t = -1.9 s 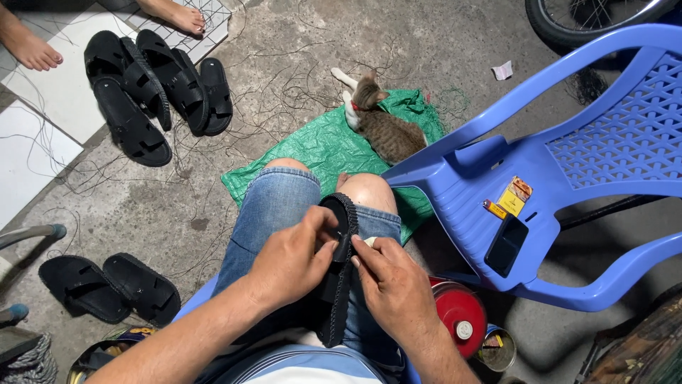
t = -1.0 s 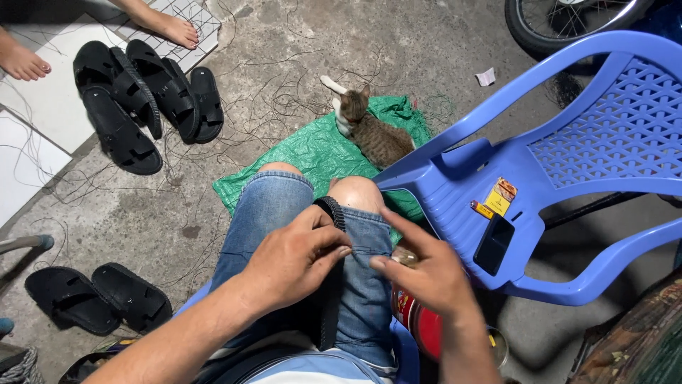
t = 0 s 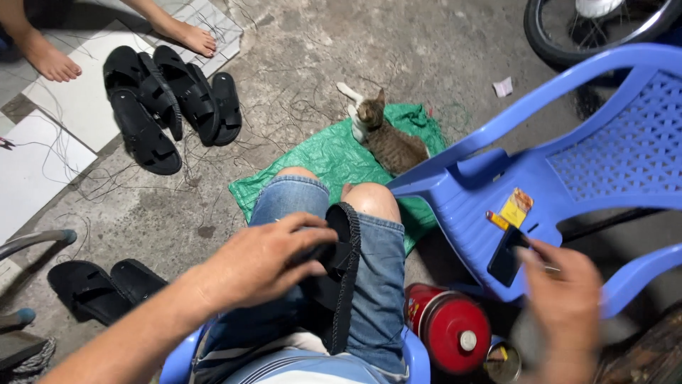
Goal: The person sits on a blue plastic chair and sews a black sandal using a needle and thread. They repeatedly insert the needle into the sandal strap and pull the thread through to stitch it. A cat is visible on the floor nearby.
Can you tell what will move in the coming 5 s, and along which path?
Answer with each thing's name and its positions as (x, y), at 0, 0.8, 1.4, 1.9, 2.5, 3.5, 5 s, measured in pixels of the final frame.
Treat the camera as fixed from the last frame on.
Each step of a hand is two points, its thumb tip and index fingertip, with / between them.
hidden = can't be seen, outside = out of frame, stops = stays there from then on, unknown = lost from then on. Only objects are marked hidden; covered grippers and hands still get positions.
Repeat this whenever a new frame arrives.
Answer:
black sandal: (336, 277) (335, 268) (328, 267) (328, 267) (336, 271) (338, 248) (340, 271)
sewing awl with hooked needle: (546, 267) (393, 255) (422, 289) (384, 246) (377, 243) hidden (366, 245)
thin black thread: (437, 259) (363, 247) (278, 220) hidden hidden hidden (342, 234)
left hand: (323, 269)/(337, 236) (318, 251)/(339, 209) (207, 181)/(209, 210) (314, 252)/(320, 206) (349, 275)/(351, 213) (273, 248)/(280, 236) (336, 244)/(331, 233)
right hand: (523, 254)/(533, 241) (371, 248)/(369, 246) (409, 297)/(398, 279) (391, 259)/(363, 243) (383, 261)/(359, 240) (361, 253)/(354, 225) (365, 262)/(363, 239)

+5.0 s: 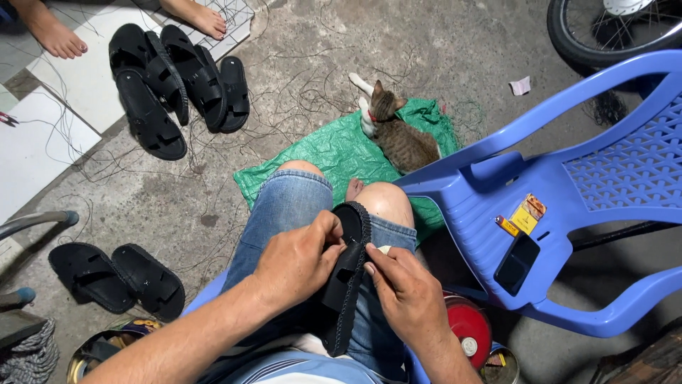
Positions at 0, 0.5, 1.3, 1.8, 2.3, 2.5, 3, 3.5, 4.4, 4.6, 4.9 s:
sewing awl with hooked needle: (372, 252) (379, 256) (410, 270) (626, 287) (396, 263) (403, 262) (405, 261) (412, 262) (388, 251) (381, 249) (372, 249)
thin black thread: (347, 238) (357, 247) (374, 262) (458, 269) (373, 254) (372, 254) (370, 251) (373, 252) hidden hidden hidden
left hand: (340, 248)/(335, 236) (332, 266)/(373, 237) (357, 262)/(362, 258) (332, 279)/(349, 270) (302, 253)/(300, 249) (312, 261)/(323, 278) (341, 240)/(348, 222) (291, 185)/(296, 188) (350, 269)/(340, 242) (356, 264)/(344, 247) (362, 258)/(342, 255)
right hand: (370, 269)/(369, 246) (374, 274)/(371, 249) (382, 263)/(384, 272) (663, 270)/(655, 285) (383, 262)/(384, 248) (382, 254)/(380, 253) (378, 250)/(374, 245) (387, 262)/(385, 261) (396, 267)/(366, 244) (387, 272)/(368, 245) (368, 263)/(362, 243)

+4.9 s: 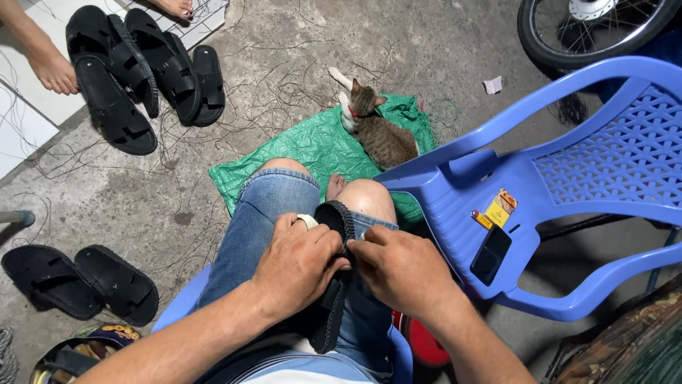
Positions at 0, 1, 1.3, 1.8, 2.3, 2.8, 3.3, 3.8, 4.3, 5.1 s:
sewing awl with hooked needle: (360, 249) (366, 248) (366, 248) (405, 258) (380, 256) (635, 317) (390, 253) (388, 257) (401, 302) (383, 249)
thin black thread: hidden (339, 234) (353, 239) (376, 248) (362, 257) (472, 260) (361, 249) (356, 247) (362, 280) hidden
left hand: (350, 258)/(330, 255) (331, 240)/(326, 222) (331, 254)/(348, 236) (367, 271)/(373, 240) (352, 274)/(352, 264) (334, 280)/(342, 274) (307, 257)/(314, 265) (323, 249)/(339, 227) (236, 193)/(258, 198) (343, 265)/(340, 205)
right hand: (356, 263)/(350, 242) (360, 265)/(358, 242) (359, 264)/(357, 241) (416, 279)/(390, 243) (369, 255)/(371, 245) outside (370, 245)/(366, 240) (362, 251)/(361, 247) (381, 317)/(369, 292) (384, 249)/(362, 240)

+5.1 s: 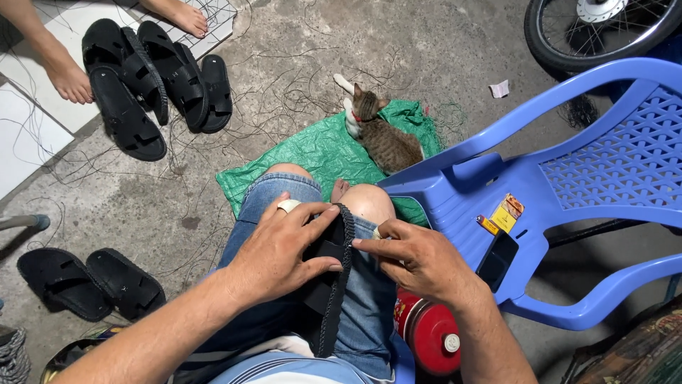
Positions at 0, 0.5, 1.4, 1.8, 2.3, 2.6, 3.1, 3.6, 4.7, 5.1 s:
sewing awl with hooked needle: (378, 253) (367, 243) (360, 246) (364, 246) (393, 262) (409, 259) (374, 269) (590, 277) (387, 254) (382, 252)
thin black thread: hidden hidden hidden (339, 240) (366, 245) (379, 249) (356, 261) (453, 259) (357, 247) hidden
left hand: (339, 269)/(336, 209) (347, 263)/(347, 208) (321, 254)/(318, 261) (333, 244)/(330, 230) (329, 256)/(363, 231) (366, 265)/(372, 247) (346, 280)/(347, 270) (328, 286)/(338, 263) (319, 238)/(338, 225) (267, 206)/(279, 213)
right hand: (380, 252)/(358, 244) (372, 254)/(356, 237) (364, 269)/(356, 241) (367, 263)/(360, 240) (402, 289)/(374, 252) (419, 283)/(392, 247) (362, 273)/(362, 262) (579, 254)/(589, 249) (365, 244)/(361, 246) (425, 225)/(406, 209)

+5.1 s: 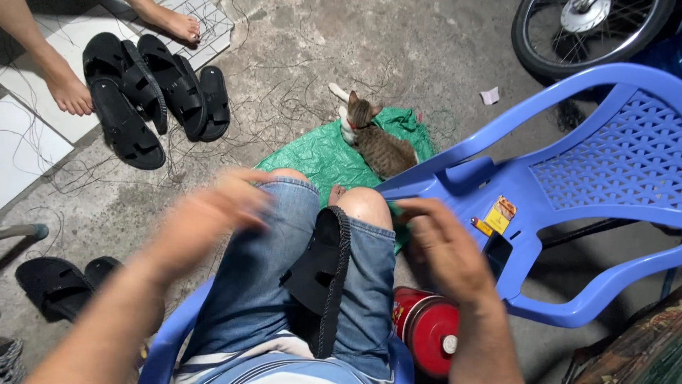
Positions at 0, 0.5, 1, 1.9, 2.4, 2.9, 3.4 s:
black sandal: (320, 279) (324, 280) (329, 279) (320, 279) (333, 278) (335, 281) (328, 279)
sewing awl with hooked needle: (376, 249) (369, 247) (366, 244) (355, 242) (367, 244) (363, 244) (407, 256)
left hand: (266, 206)/(277, 213) (318, 256)/(320, 235) (339, 258)/(338, 250) (329, 259)/(332, 252) (347, 256)/(356, 250) (341, 249)/(351, 235) (325, 230)/(337, 211)
right hand: (416, 221)/(398, 206) (381, 261)/(354, 240) (374, 258)/(352, 238) (360, 250)/(346, 238) (366, 252)/(356, 244) (360, 255)/(355, 242) (383, 265)/(382, 228)

